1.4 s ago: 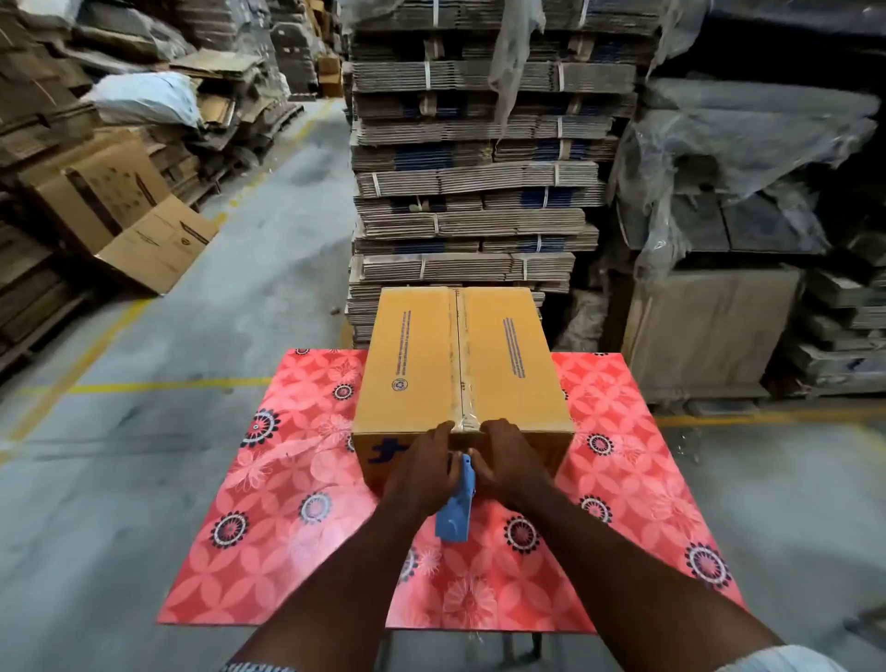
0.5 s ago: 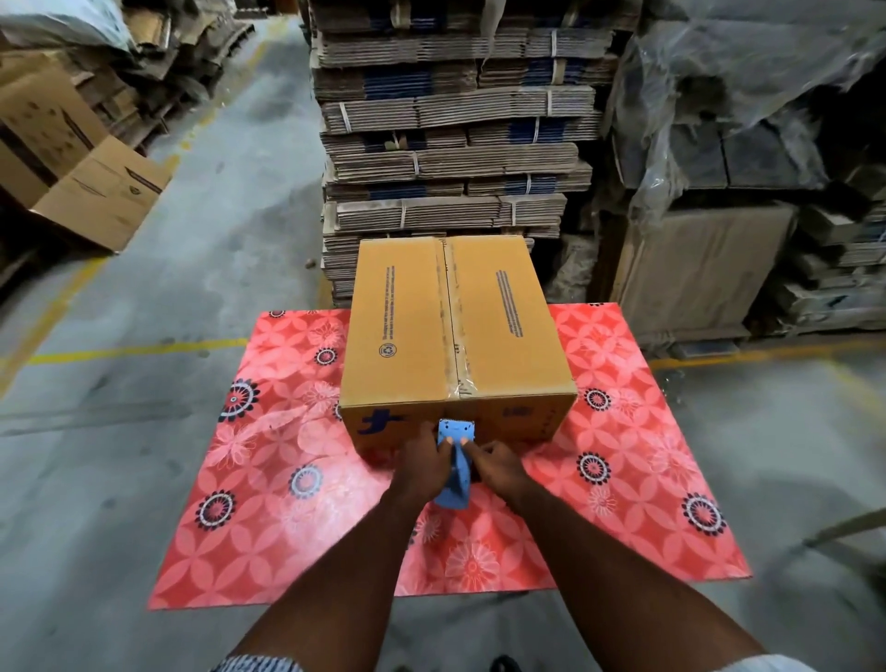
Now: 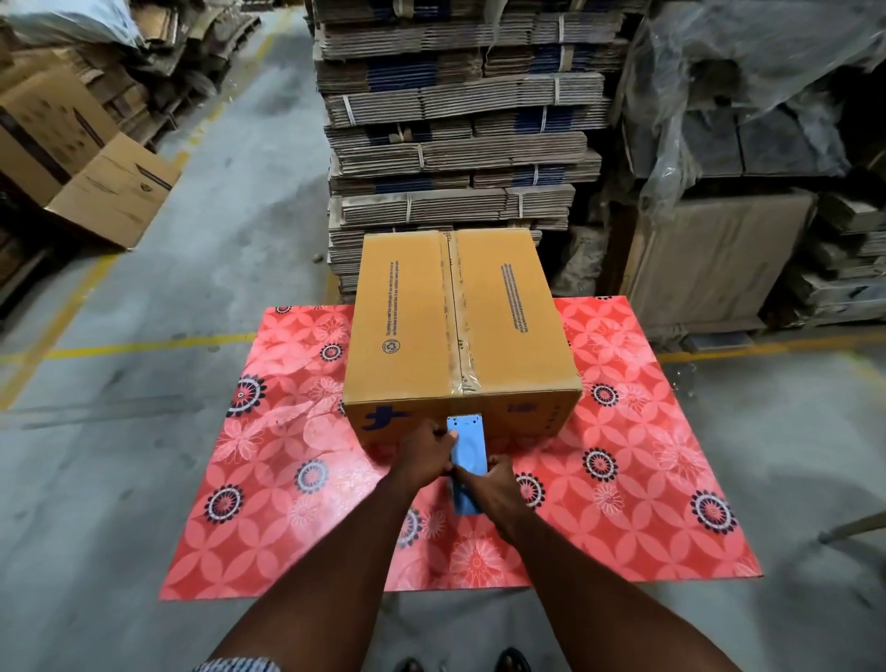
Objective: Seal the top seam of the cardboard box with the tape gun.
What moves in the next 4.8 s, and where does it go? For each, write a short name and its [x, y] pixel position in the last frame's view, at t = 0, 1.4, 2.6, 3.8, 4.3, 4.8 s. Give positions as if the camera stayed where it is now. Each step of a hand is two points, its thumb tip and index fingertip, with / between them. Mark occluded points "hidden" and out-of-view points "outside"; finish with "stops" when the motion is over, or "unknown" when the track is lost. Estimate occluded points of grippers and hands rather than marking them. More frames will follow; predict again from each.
blue tape gun with tape roll: [468, 463] [468, 463] [535, 489] [585, 445] stops
left hand: [453, 432]/[447, 437] [436, 398]/[431, 384] [434, 398]/[429, 383] [454, 396]/[447, 379] [456, 405]/[447, 378] [454, 407]/[448, 380]
right hand: [445, 462]/[474, 467] [459, 439]/[460, 460] [528, 467]/[550, 478] [472, 398]/[474, 372] stops

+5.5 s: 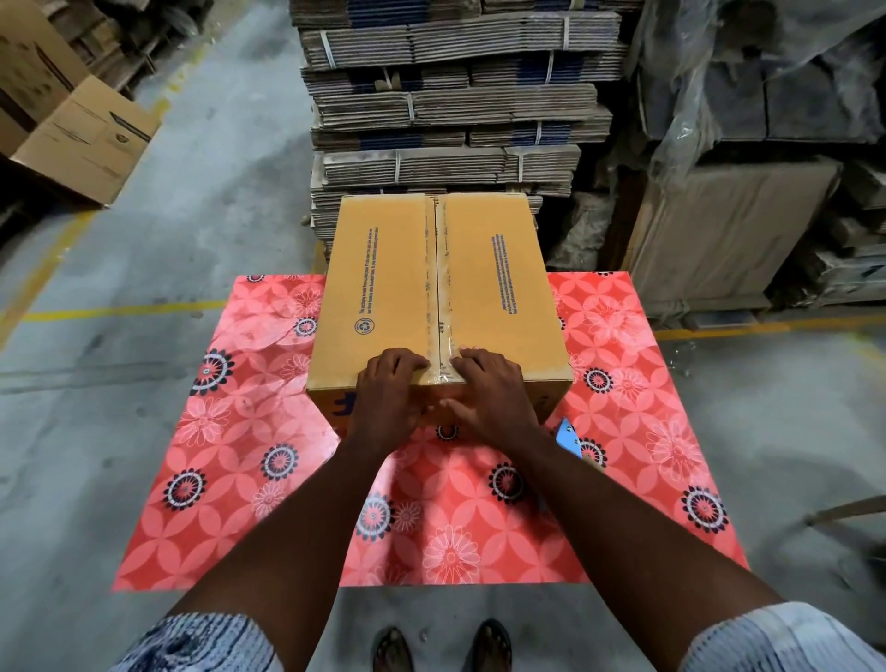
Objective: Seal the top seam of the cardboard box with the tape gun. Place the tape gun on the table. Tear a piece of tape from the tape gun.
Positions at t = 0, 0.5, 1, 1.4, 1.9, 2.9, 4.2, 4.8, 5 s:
blue tape gun with tape roll: [569, 445] [569, 445] [569, 445] [569, 445] [575, 487] [559, 488] [508, 510] [493, 511] [480, 500]
left hand: [420, 405]/[424, 367] [434, 390]/[424, 366] [436, 394]/[442, 371] [410, 407]/[430, 384] [466, 454]/[482, 427] [525, 488]/[512, 471] [489, 518]/[492, 471] [462, 512]/[484, 470] [435, 505]/[444, 442]
right hand: [449, 403]/[455, 364] [453, 391]/[455, 361] [453, 394]/[447, 367] [481, 407]/[468, 383] [578, 461]/[575, 468] [547, 495]/[550, 484] [513, 484]/[515, 485] [502, 509]/[508, 509] [492, 516]/[498, 515]

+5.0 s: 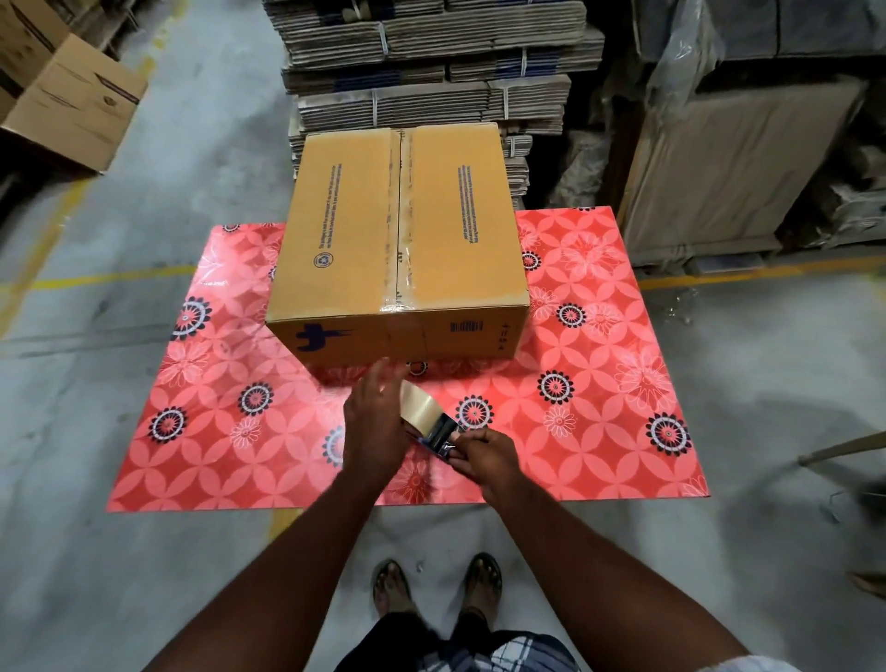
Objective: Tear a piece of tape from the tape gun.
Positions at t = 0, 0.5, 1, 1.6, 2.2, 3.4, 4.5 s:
left hand: [396, 431]/[402, 371] [453, 442]/[412, 434] [435, 445]/[389, 418] [399, 425]/[391, 412] [391, 405]/[384, 395] [468, 467]/[455, 460] [464, 478]/[471, 461]
right hand: [454, 442]/[459, 441] [458, 457]/[454, 449] [460, 439]/[458, 435] [460, 439]/[463, 439] [472, 449]/[475, 452] [478, 455]/[470, 447] [489, 458]/[478, 450]

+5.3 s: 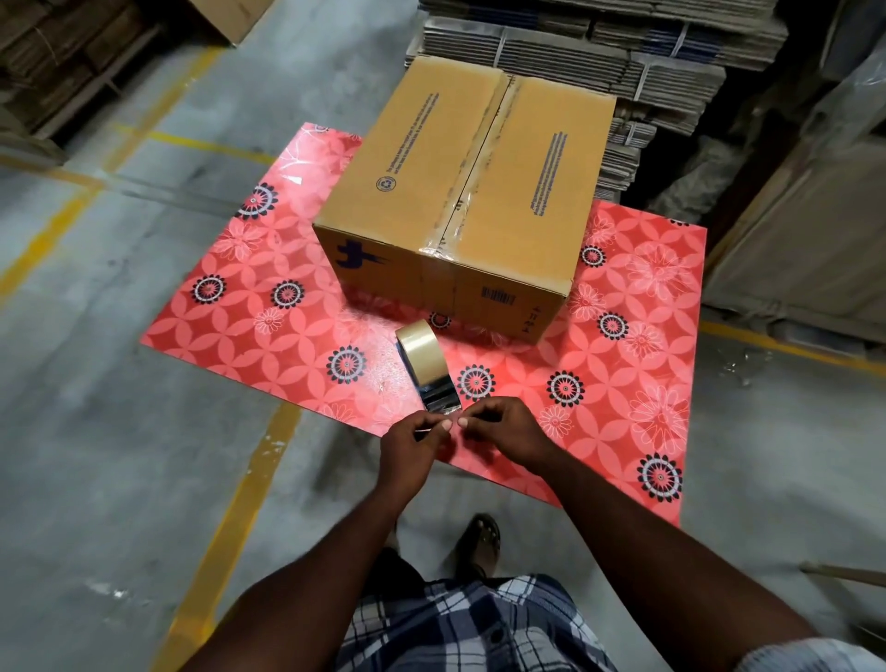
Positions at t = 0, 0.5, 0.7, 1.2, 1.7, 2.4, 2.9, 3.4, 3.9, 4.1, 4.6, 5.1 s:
blue tape gun with tape roll: [428, 367] [427, 368] [428, 369] [428, 370] [429, 371] [429, 373] [430, 374] [430, 373] [431, 376] [431, 377] [442, 382] [469, 384]
left hand: [445, 424]/[449, 424] [452, 425]/[448, 431] [451, 425]/[445, 431] [451, 427]/[424, 420] [448, 436]/[447, 432] [442, 439]/[451, 441] [440, 430]/[448, 438] [445, 423]/[455, 434] [446, 428]/[454, 443] [454, 437]/[462, 445] [468, 426]/[466, 415] [497, 436]/[494, 409]
right hand: [463, 424]/[461, 423] [458, 423]/[457, 427] [458, 423]/[458, 429] [460, 428]/[459, 430] [455, 434]/[467, 419] [448, 430]/[450, 440] [453, 422]/[453, 435] [453, 423]/[451, 437] [459, 425]/[459, 442] [469, 426]/[467, 430] [507, 401]/[501, 402] [538, 402]/[533, 391]

